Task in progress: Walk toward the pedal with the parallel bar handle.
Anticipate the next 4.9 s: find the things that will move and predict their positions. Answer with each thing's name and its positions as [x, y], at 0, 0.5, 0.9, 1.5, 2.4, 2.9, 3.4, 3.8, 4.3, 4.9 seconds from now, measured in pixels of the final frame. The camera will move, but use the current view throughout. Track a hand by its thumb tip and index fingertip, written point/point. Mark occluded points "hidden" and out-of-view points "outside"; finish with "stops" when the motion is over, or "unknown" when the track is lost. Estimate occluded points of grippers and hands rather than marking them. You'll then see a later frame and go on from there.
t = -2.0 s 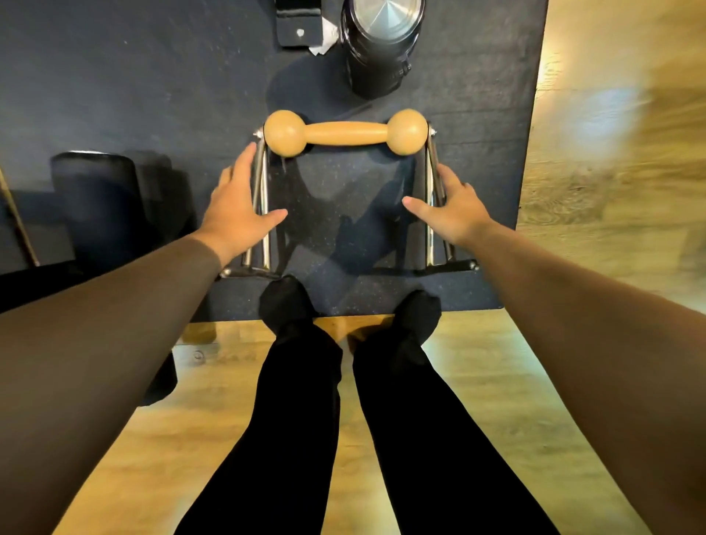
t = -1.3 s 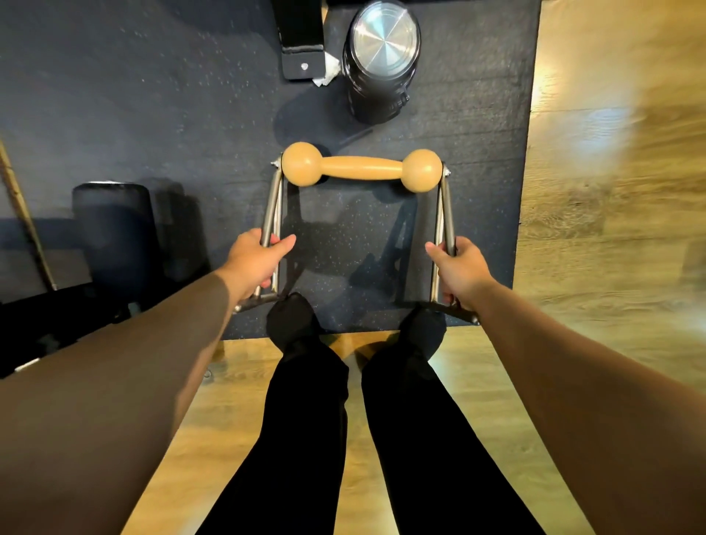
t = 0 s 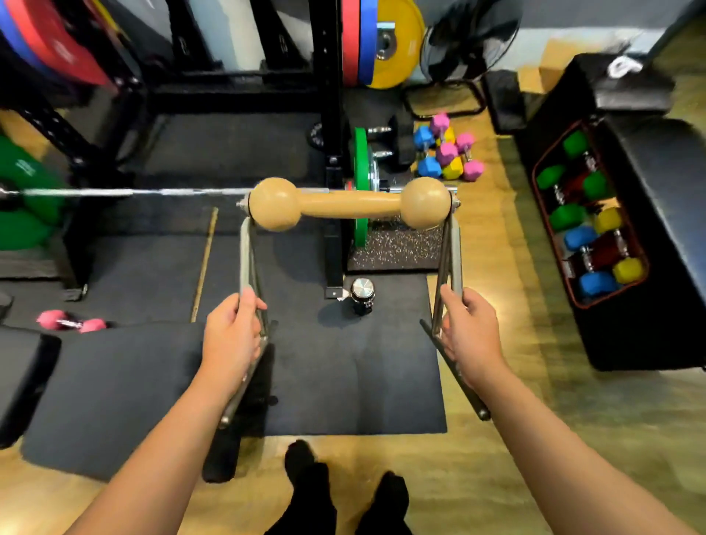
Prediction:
wooden parallel bar handle with metal legs: [350, 204] outside hidden hidden hidden hidden hidden hidden hidden hidden
left hand: [242, 286]/[258, 310] outside unknown
right hand: [445, 283]/[447, 305] outside/[554, 51] unknown

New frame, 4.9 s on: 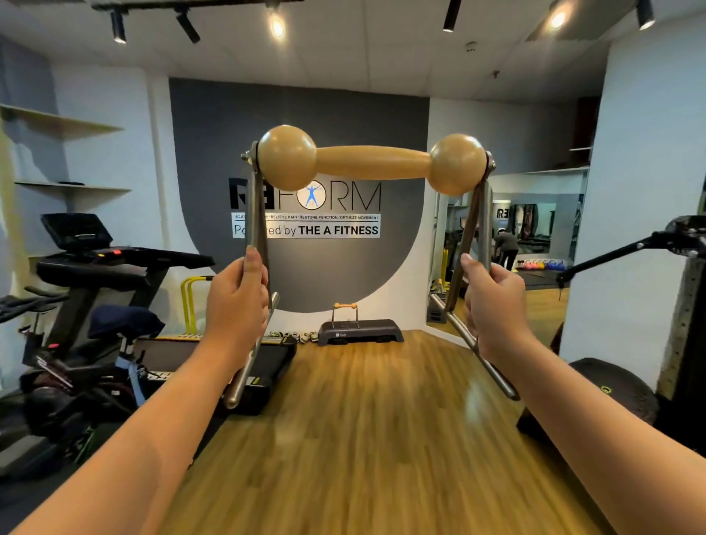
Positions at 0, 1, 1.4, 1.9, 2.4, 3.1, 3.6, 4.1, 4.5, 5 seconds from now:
wooden parallel bar handle with metal legs: [373, 162] [363, 203] [370, 201] [367, 206] [371, 211] [375, 217] [377, 224] [381, 235] [378, 249] [379, 270]
left hand: [252, 247]/[265, 282] [320, 232]/[322, 245] [339, 225]/[341, 235] [340, 224]/[342, 232] [348, 226]/[350, 233] [355, 230]/[358, 236] [359, 236]/[361, 238] [365, 245]/[367, 246] [363, 257]/[364, 256] [366, 275]/[367, 275]
right hand: [469, 257]/[465, 279] [394, 236]/[391, 245] [397, 226]/[392, 232] [387, 227]/[386, 233] [388, 229]/[385, 232] [390, 232]/[389, 237] [390, 237]/[389, 241] [392, 245]/[392, 247] [389, 255]/[388, 256] [389, 273]/[389, 275]

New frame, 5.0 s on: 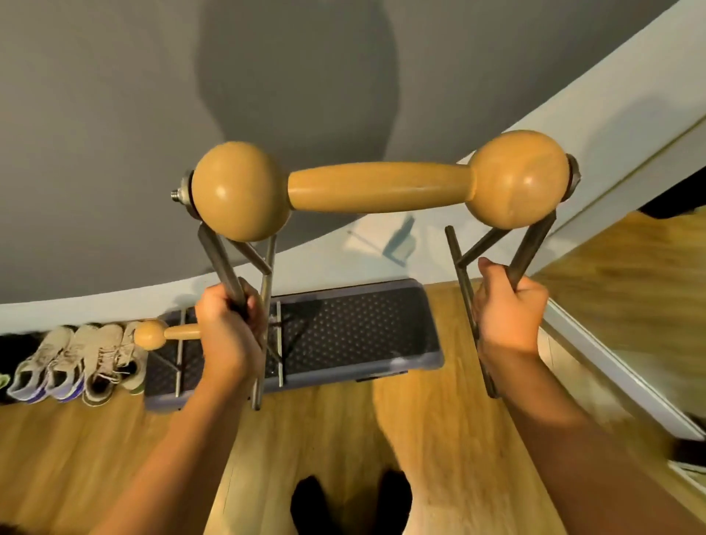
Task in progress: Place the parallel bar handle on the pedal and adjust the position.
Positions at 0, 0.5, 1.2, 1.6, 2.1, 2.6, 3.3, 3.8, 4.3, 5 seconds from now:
wooden parallel bar handle with metal legs: [379, 186] [368, 255] [347, 279] [363, 282] [365, 295] [367, 308] [360, 311] stops
left hand: [242, 295]/[248, 313] [302, 314]/[306, 324] [302, 323]/[306, 332] [307, 328]/[311, 336] [305, 331]/[310, 338] [306, 332]/[316, 334] [284, 330]/[300, 332] [229, 337]/[223, 317] [220, 348]/[214, 299] [226, 340]/[222, 336]
right hand: [481, 260]/[477, 295] [432, 298]/[427, 314] [399, 307]/[405, 324] [403, 311]/[405, 327] [402, 315]/[401, 330] [398, 323]/[397, 328] [359, 330]/[362, 321] [326, 324]/[330, 285] [328, 326]/[329, 289] [357, 324]/[350, 320]

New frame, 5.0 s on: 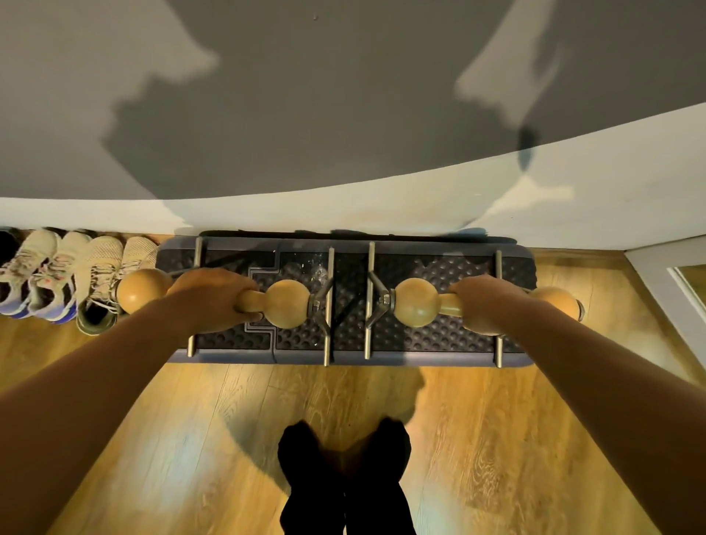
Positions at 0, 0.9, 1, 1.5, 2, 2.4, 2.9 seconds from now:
wooden parallel bar handle with metal legs: [483, 306] [468, 301] stops
wooden parallel bar handle with metal legs: [215, 298] [249, 290] stops
left hand: [261, 312]/[254, 303] [294, 304]/[287, 291] [296, 306]/[288, 293] [295, 304]/[286, 289] [295, 301]/[285, 294] [296, 301]/[285, 292] [288, 297]/[281, 290]
right hand: [466, 319]/[453, 310] [455, 310]/[440, 305] [453, 309]/[438, 304] [452, 310]/[436, 305] [451, 312]/[434, 307] [445, 311]/[434, 301] [437, 309]/[434, 283]

